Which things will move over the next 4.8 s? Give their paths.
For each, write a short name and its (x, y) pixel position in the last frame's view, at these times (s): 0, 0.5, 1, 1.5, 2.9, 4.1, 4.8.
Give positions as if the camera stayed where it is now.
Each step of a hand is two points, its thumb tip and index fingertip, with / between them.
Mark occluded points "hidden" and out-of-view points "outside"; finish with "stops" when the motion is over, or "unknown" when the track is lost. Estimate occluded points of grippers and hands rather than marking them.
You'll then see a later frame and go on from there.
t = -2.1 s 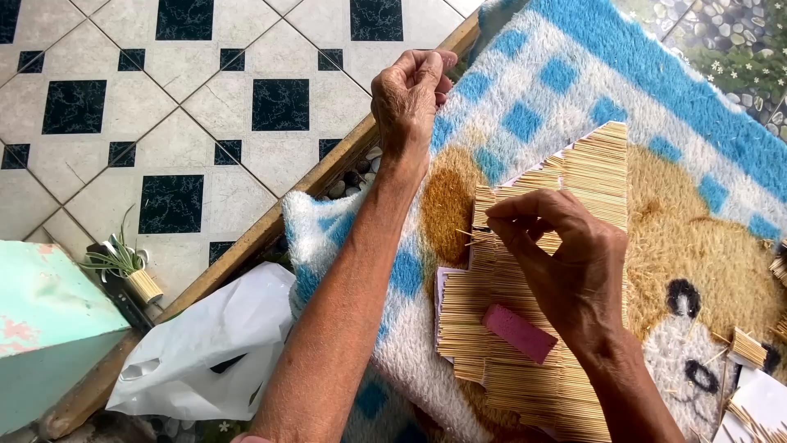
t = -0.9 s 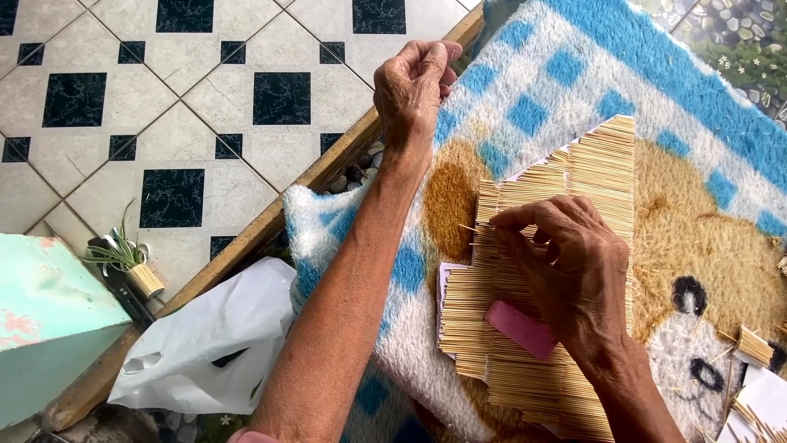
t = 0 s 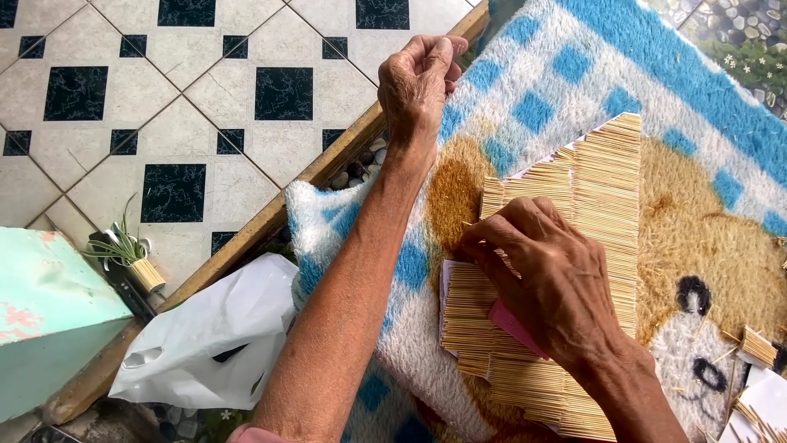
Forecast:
right hand: (469, 249)/(467, 250) (476, 247)/(472, 245) (495, 240)/(493, 235) (520, 254)/(515, 252) (523, 227)/(521, 220) (524, 240)/(512, 230) (528, 239)/(494, 220)

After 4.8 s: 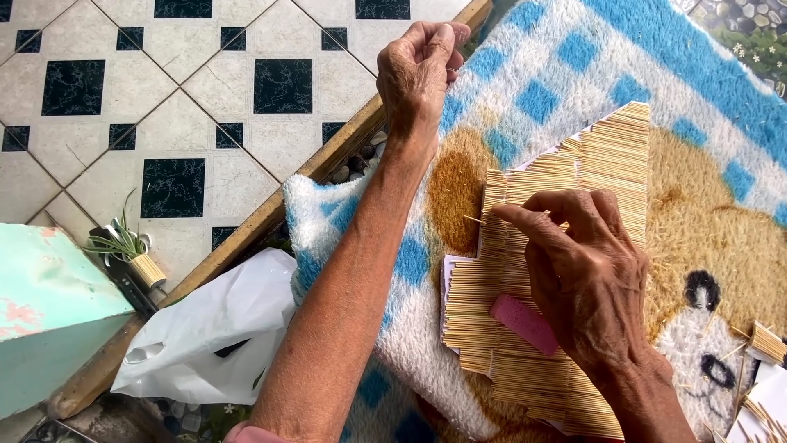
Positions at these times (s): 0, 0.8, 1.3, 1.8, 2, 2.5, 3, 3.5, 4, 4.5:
short toothpick piece: (473, 219) (470, 217) (480, 192) (512, 200) (514, 207) hidden hidden hidden hidden hidden
right hand: (531, 233)/(497, 213) (483, 224)/(483, 224) (489, 210)/(489, 207) (523, 217)/(524, 199) (525, 223)/(528, 212) (536, 223)/(535, 218) (515, 226)/(511, 213) (520, 222)/(515, 210) (543, 238)/(502, 223) (531, 249)/(497, 223)

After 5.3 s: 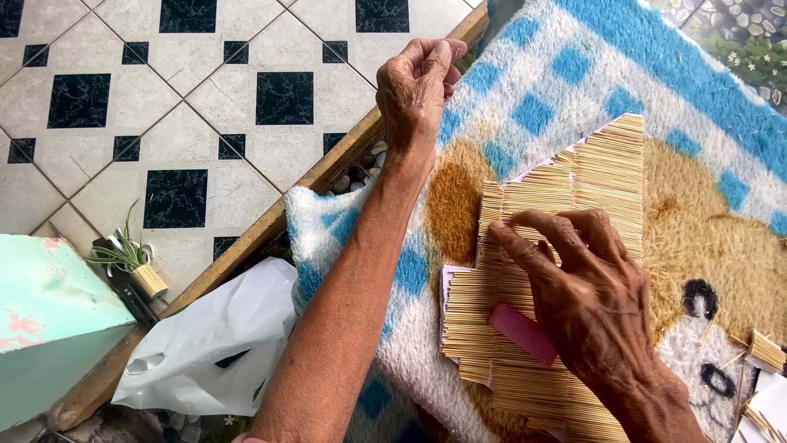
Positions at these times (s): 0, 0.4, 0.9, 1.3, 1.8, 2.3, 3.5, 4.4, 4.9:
white plastic glue bottle: hidden hidden outside outside outside outside outside (537, 138) (540, 150)
left hand: (448, 46)/(460, 51) (448, 42)/(461, 46) (431, 43)/(445, 45) (431, 60)/(442, 61) (413, 54)/(429, 54) (409, 51)/(422, 50) (428, 44)/(443, 53) (431, 25)/(444, 31) (435, 30)/(447, 34)
right hand: (536, 257)/(495, 235) (526, 257)/(500, 231) (585, 328)/(583, 302) outside outside outside outside (522, 166)/(558, 134) (516, 186)/(562, 122)

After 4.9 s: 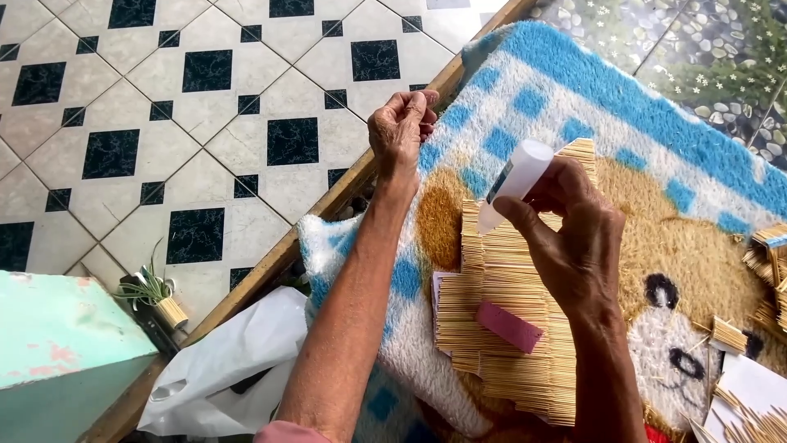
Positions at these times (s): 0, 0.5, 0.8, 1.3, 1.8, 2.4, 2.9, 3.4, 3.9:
white plastic glue bottle: (515, 183) (530, 182) (544, 182) (559, 181) stops
left hand: (423, 95)/(434, 97) (422, 86)/(436, 96) (446, 97)/(460, 94) (473, 139)/(460, 105) (479, 138)/(470, 108) (465, 231)/(488, 219) (435, 262)/(468, 241) (433, 264)/(470, 243) (442, 268)/(486, 250)
right hand: (496, 213)/(527, 162) (510, 211)/(538, 172) (523, 208)/(551, 176) (537, 204)/(567, 180) (533, 205)/(567, 179) (540, 201)/(572, 180) stops

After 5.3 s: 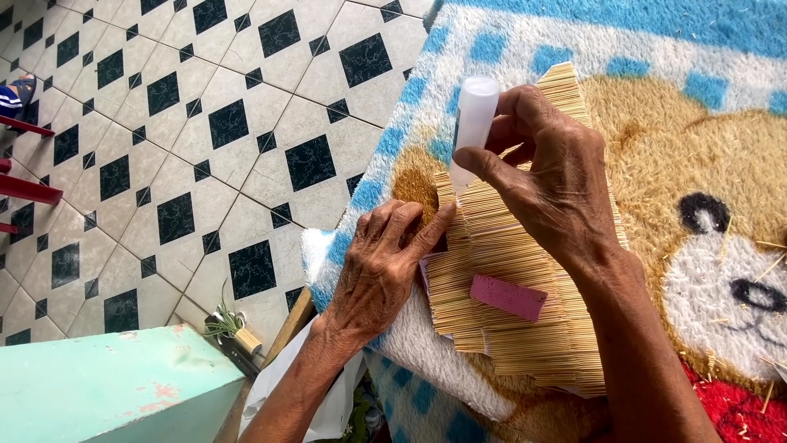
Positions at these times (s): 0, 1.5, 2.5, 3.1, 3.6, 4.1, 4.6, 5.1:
white plastic glue bottle: (473, 129) (461, 138) (453, 149) (451, 151) (451, 155) (451, 143) (453, 134) (451, 128)
left hand: (427, 245)/(452, 206) (406, 244)/(436, 209) (400, 240)/(429, 204) (398, 225)/(416, 193) (345, 76)/(349, 55) (352, 75)/(358, 57) stops
right hand: (459, 166)/(477, 119) (449, 172)/(462, 127) (447, 182)/(458, 137) (441, 182)/(459, 145) (444, 184)/(458, 138) (444, 174)/(455, 128) (443, 168)/(460, 116) (442, 163)/(456, 117)

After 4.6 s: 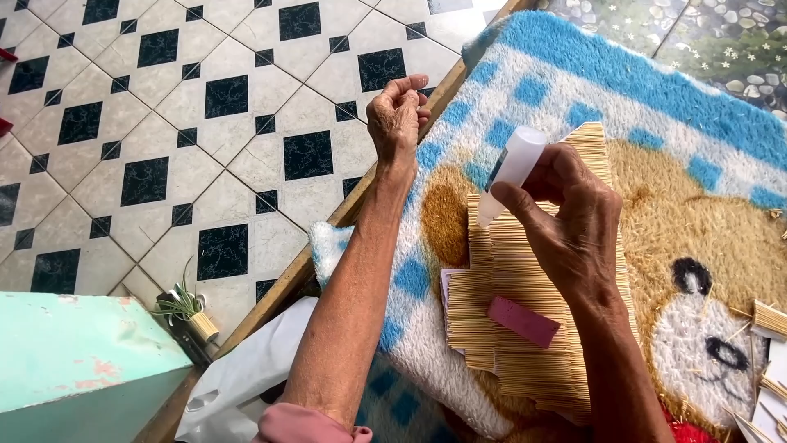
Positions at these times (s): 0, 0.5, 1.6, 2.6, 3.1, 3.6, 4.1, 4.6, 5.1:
white plastic glue bottle: (510, 172) (513, 167) (527, 155) (502, 172) (503, 170) (505, 173) (543, 172) outside outside
left hand: (415, 91)/(424, 81) (414, 93)/(424, 82) (413, 93)/(422, 81) (414, 89)/(423, 77) (413, 89)/(422, 80) (413, 90)/(423, 80) (420, 92)/(425, 84) (416, 105)/(426, 92) (416, 110)/(423, 95)
right hand: (493, 199)/(520, 159) (494, 195)/(520, 159) (501, 183)/(540, 144) (486, 199)/(509, 159) (484, 196)/(512, 154) (489, 199)/(514, 156) (563, 174)/(558, 168) outside outside

